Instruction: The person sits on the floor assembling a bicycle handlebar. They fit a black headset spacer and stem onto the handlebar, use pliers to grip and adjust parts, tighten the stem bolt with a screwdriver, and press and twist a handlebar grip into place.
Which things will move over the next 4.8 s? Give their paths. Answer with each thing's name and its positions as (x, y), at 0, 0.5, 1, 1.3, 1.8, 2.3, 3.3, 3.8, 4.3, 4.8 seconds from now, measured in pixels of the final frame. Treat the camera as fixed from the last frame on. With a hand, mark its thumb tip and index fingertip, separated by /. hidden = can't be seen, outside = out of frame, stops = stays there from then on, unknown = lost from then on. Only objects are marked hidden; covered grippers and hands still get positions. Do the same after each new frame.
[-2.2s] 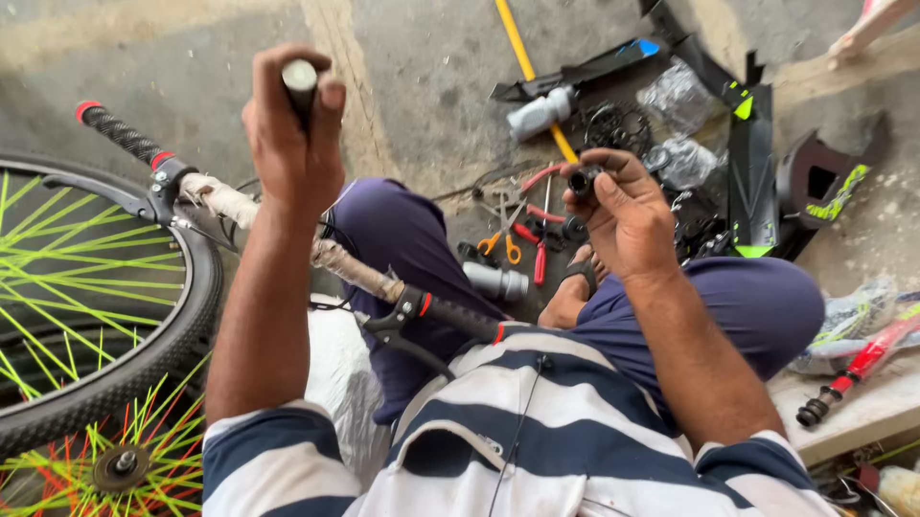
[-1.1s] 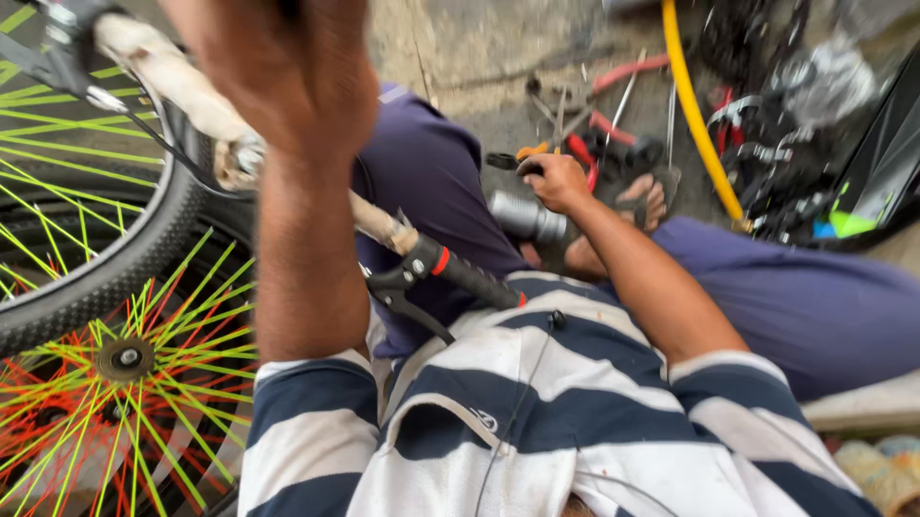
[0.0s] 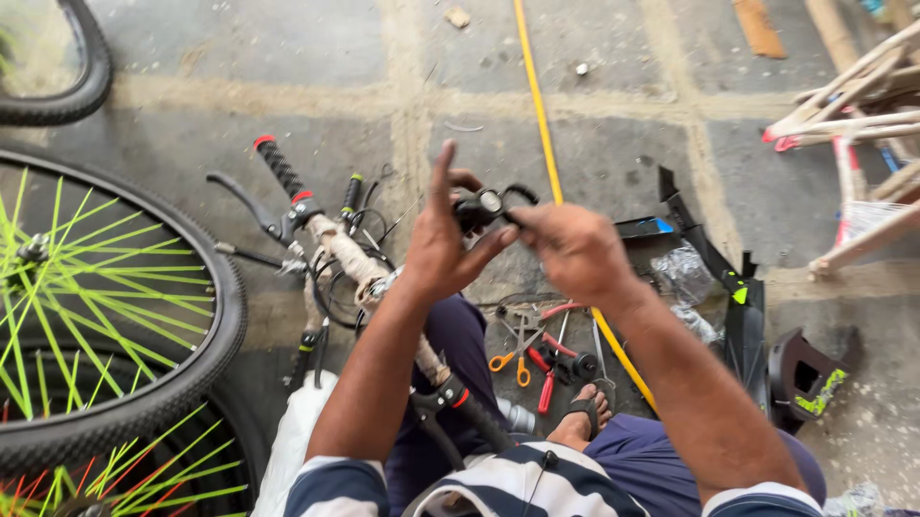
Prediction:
handlebar with stem and black-red grips: (377, 290) (371, 293) (352, 293) (345, 294) (337, 297) (330, 297) (332, 300) (329, 300) (355, 279) (356, 313)
black cylindrical headset spacer: hidden (568, 221) (498, 173) (476, 183) (460, 184) (463, 193) (480, 217) (516, 205) (563, 295) (568, 348)
black plastic ring bracket: (503, 204) (474, 203) hidden hidden hidden hidden hidden hidden (432, 269) hidden
left hand: (506, 231)/(446, 147) (492, 223)/(472, 191) (454, 200)/(467, 189) (453, 202)/(460, 187) (448, 215)/(450, 187) (451, 220)/(454, 192) (484, 245)/(467, 191) (467, 230)/(472, 193) (384, 171)/(416, 187) (462, 286)/(483, 286)
right hand: (524, 235)/(511, 213) (554, 230)/(548, 203) (508, 155)/(487, 143) (472, 175)/(462, 142) (427, 223)/(443, 154) (458, 207)/(456, 161) (497, 209)/(488, 199) (524, 202)/(520, 189) (571, 294)/(558, 273) (577, 347)/(571, 330)

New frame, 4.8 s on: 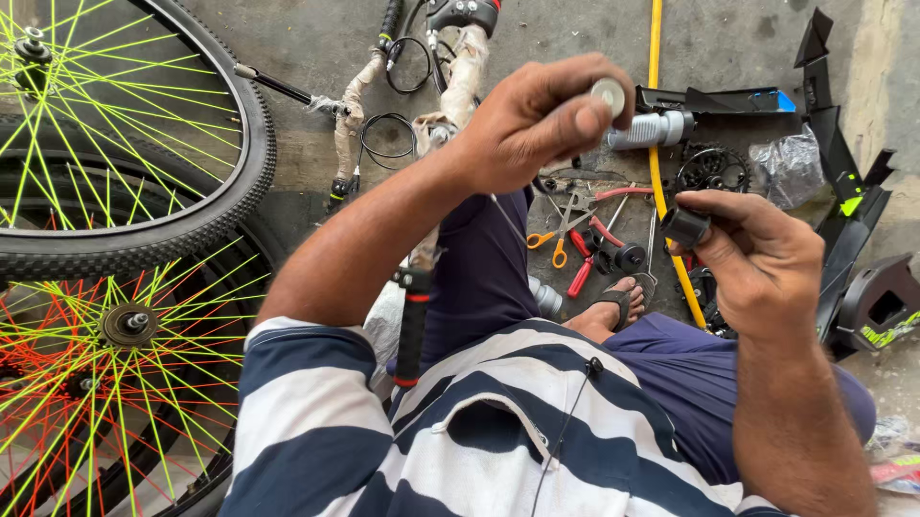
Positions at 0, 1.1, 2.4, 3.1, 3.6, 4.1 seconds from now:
handlebar with stem and black-red grips: (438, 136) (436, 145) (437, 144) (445, 146) (482, 138) (470, 111)
black cylindrical headset spacer: (684, 227) (639, 189) (637, 196) (640, 193) (552, 150) (589, 128)
left hand: (591, 116)/(608, 126) (648, 243)/(627, 151) (651, 241)/(634, 157) (669, 221)/(634, 179) (565, 185)/(563, 123) (617, 174)/(597, 101)
right hand: (698, 227)/(695, 205) (659, 197)/(661, 174) (660, 214)/(666, 196) (668, 197)/(667, 200) (590, 195)/(601, 190) (591, 236)/(603, 207)

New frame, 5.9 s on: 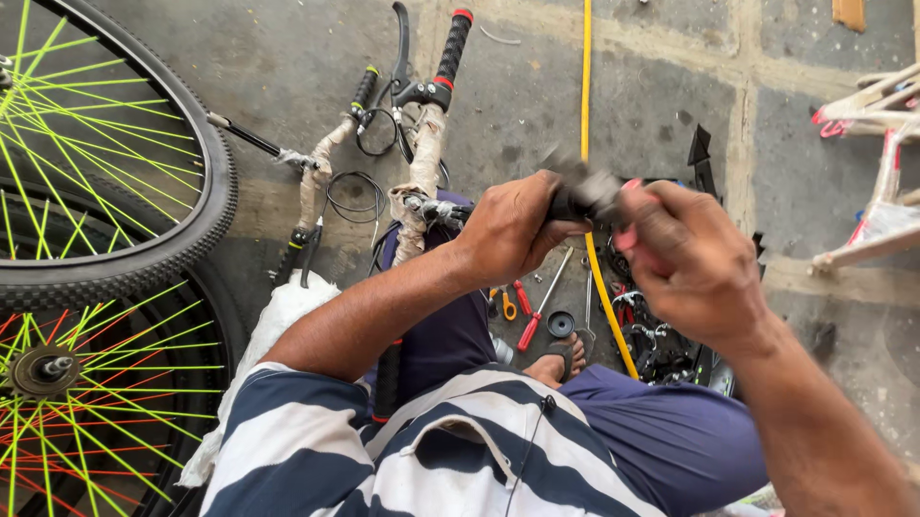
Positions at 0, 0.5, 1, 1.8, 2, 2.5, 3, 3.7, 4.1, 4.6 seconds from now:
black cylindrical headset spacer: (569, 201) (571, 201) (576, 204) (576, 218) (573, 219) (575, 240) (571, 227) stops
red-handled combination pliers: (618, 205) (642, 199) (652, 148) (669, 154) (674, 149) (665, 179) (677, 165) (657, 175) (688, 288) (681, 262)
left hand: (582, 231)/(570, 191) (580, 233)/(567, 193) (580, 235)/(573, 192) (591, 264)/(570, 194) (599, 267)/(570, 199) (591, 280)/(570, 199) (593, 266)/(568, 196) (585, 260)/(569, 198) stops
right hand: (663, 240)/(664, 199) (658, 235)/(670, 182) (592, 223)/(614, 160) (601, 223)/(625, 157) (599, 223)/(617, 165) (588, 235)/(621, 176) (592, 238)/(611, 179) (592, 247)/(612, 187) (680, 336)/(683, 303) (693, 319)/(705, 270)

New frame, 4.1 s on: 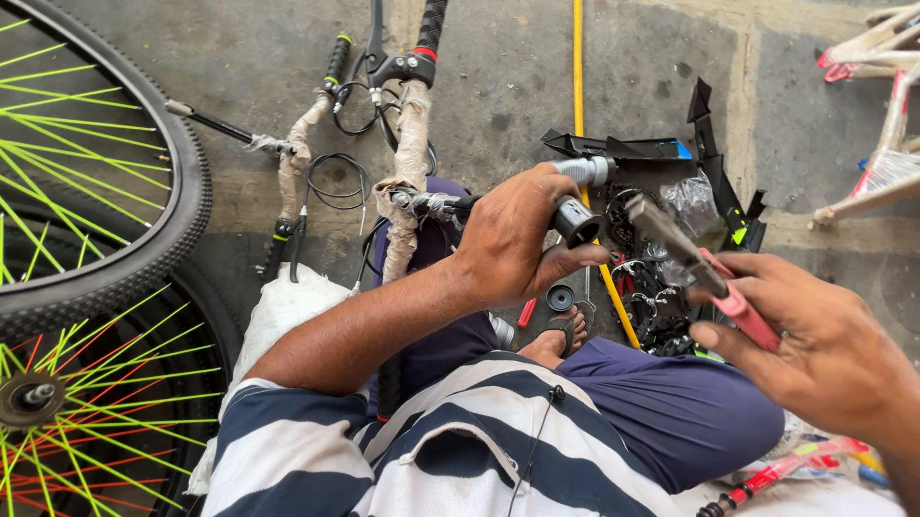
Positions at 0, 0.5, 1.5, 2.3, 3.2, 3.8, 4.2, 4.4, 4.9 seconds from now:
black cylindrical headset spacer: (575, 221) (579, 223) (589, 225) (595, 226) (602, 220) (580, 211) (570, 211) (564, 211) (551, 219)
red-handled combination pliers: (707, 280) (703, 258) (705, 254) (705, 217) (736, 210) (652, 220) (648, 223) outside (812, 232)
left hand: (603, 262)/(584, 182) (605, 260)/(584, 184) (617, 255)/(575, 199) (630, 254)/(594, 203) (612, 238)/(603, 191) (591, 229)/(580, 192) (588, 237)/(577, 196) (587, 245)/(567, 192) (544, 237)/(542, 191)
right hand: (700, 335)/(703, 298) (716, 321)/(731, 270) (718, 309)/(732, 268) (781, 223)/(812, 192) (783, 245)/(818, 185) (680, 244)/(708, 238) (683, 247)/(696, 242) (811, 232)/(828, 222) (707, 259)/(727, 248)

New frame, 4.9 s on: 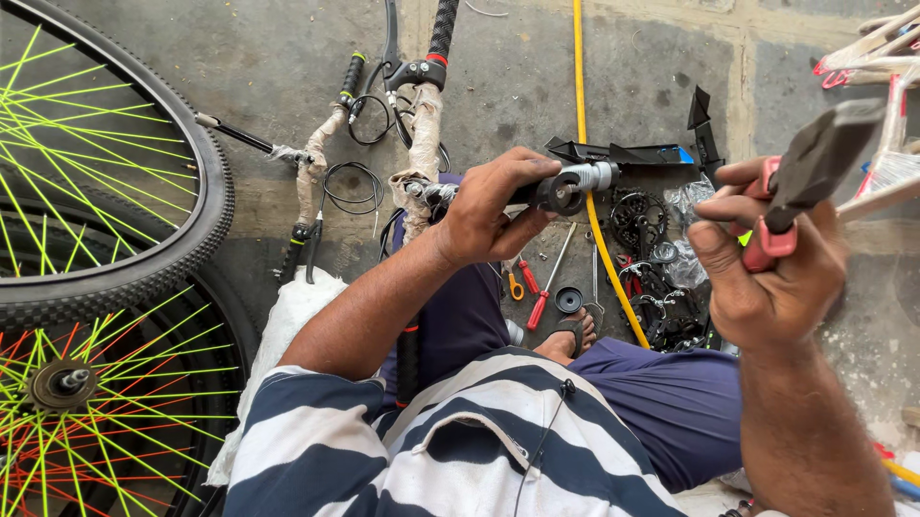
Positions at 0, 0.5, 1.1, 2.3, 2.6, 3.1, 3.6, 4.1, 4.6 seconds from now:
handlebar with stem and black-red grips: (414, 188) (414, 193) (412, 194) (451, 215) (464, 215) (459, 221) (455, 213) (467, 218) (465, 225)
black cylindrical headset spacer: (561, 194) (543, 199) (535, 199) (516, 177) hidden hidden hidden (496, 238) (502, 237)
red-handled combination pliers: (798, 187) (779, 212) (713, 217) (787, 245) hidden hidden (699, 367) (608, 282) (579, 332)
left hand: (555, 212)/(552, 167) (562, 220)/(555, 176) (564, 222)/(542, 166) (493, 165)/(540, 135) (516, 182)/(519, 141) (494, 164)/(499, 130) (512, 170)/(508, 135) (467, 116)/(469, 95) (448, 141)/(446, 125)
right hand: (705, 219)/(723, 209) (679, 208)/(693, 202) (648, 212)/(665, 200) (485, 213)/(498, 192) (482, 216)/(493, 194) (466, 224)/(486, 195) (504, 228)/(511, 194) (577, 250)/(581, 251) (512, 263)/(512, 253)

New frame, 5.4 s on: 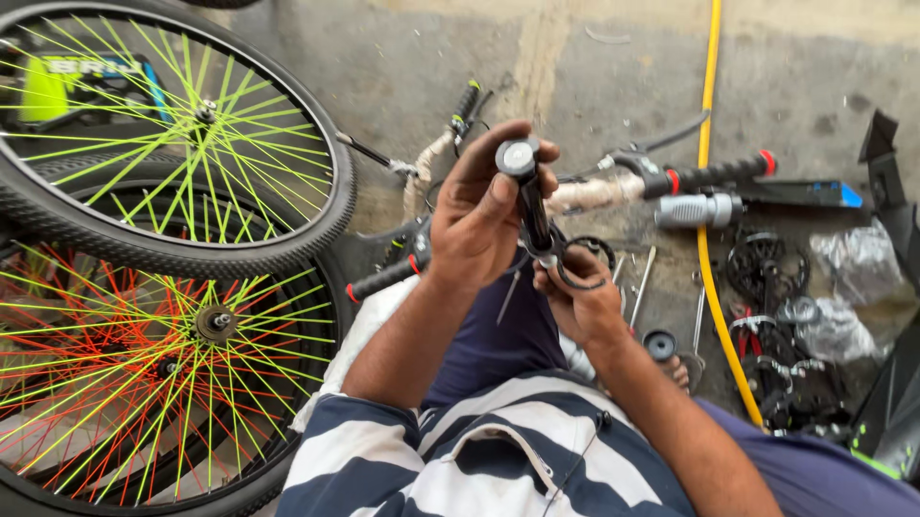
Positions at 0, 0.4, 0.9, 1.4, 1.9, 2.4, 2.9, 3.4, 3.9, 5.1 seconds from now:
handlebar with stem and black-red grips: (510, 208) (510, 221) (517, 227) (537, 215) (527, 211) (534, 216) stops
small black headset spacer: (578, 267) hidden hidden hidden (630, 233) (620, 281) (655, 298) (664, 307) (661, 298) (667, 254)
left hand: (504, 183)/(519, 132) (475, 178)/(502, 122) (503, 179)/(533, 125) (531, 192)/(557, 134) (582, 259)/(600, 201) (606, 305)/(607, 263) (637, 336)/(648, 279) (652, 339)/(668, 277) (659, 332)/(669, 271) (677, 288)/(674, 228)
right hand: (558, 265)/(556, 254) (575, 268)/(582, 254) (567, 265)/(567, 254) (563, 265)/(570, 248) (633, 297)/(652, 239) (589, 300)/(619, 270) (639, 316)/(660, 293) (649, 320)/(675, 297) (663, 297)/(692, 288) (671, 254)/(690, 240)

